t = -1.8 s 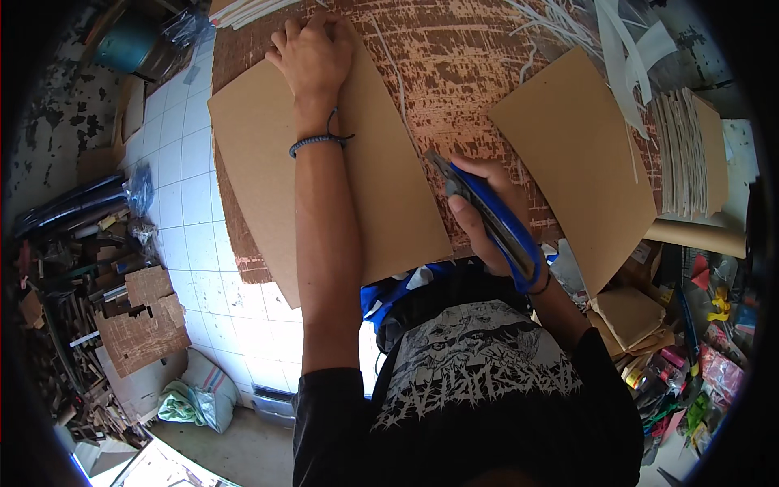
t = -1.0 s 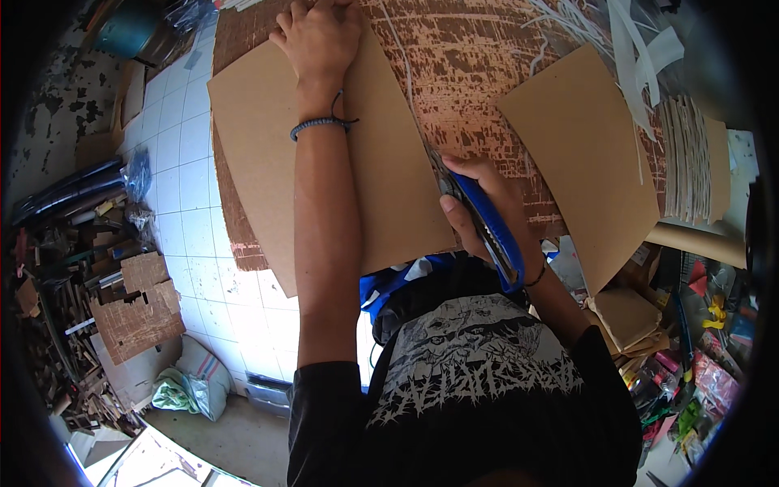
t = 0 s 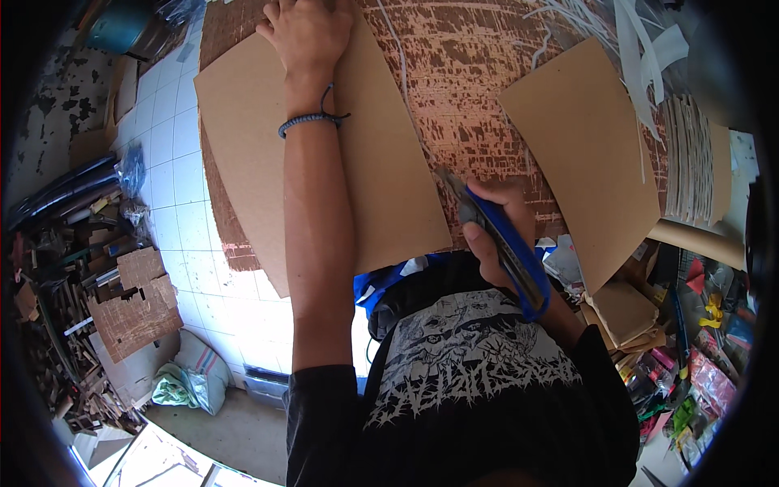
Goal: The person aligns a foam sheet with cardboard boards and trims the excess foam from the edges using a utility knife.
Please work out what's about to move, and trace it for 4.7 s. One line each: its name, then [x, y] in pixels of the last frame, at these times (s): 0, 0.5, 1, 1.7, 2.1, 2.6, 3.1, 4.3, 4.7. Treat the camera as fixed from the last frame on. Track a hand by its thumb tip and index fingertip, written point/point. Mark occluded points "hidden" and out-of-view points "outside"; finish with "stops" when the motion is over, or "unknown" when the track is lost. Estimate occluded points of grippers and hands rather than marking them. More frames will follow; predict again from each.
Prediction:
blue utility knife: [504, 247] [497, 260] [497, 251] [499, 261] [512, 276] [512, 275] [514, 228] [481, 170] [490, 214]
right hand: [461, 226]/[469, 184] [459, 241]/[467, 198] [458, 236]/[466, 193] [460, 242]/[467, 201] [471, 260]/[477, 217] [471, 257]/[477, 215] [470, 206]/[482, 159] [432, 146]/[442, 103] [446, 189]/[454, 147]

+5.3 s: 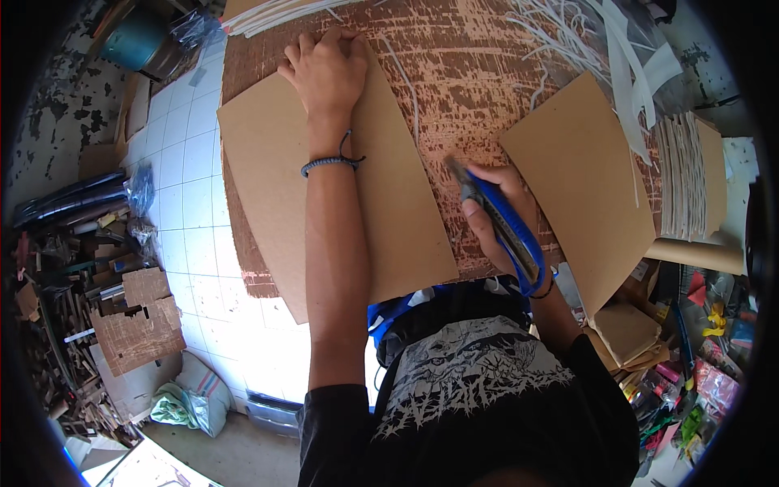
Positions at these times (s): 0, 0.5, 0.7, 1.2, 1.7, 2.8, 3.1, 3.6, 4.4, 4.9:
blue utility knife: [504, 228] [480, 210] [485, 234] [477, 204] [480, 222] [428, 55] [445, 74] [458, 119] [508, 279] [541, 301]
thin white foam strip: [409, 84] [409, 84] [409, 84] [409, 84] [420, 84] [430, 92] stops
right hand: [459, 204]/[467, 166] [437, 189]/[442, 152] [443, 211]/[450, 170] [434, 184]/[441, 143] [443, 195]/[455, 154] [383, 44]/[385, 28] [395, 63]/[395, 50] [407, 104]/[409, 85] [463, 257]/[468, 222] [503, 280]/[511, 248]

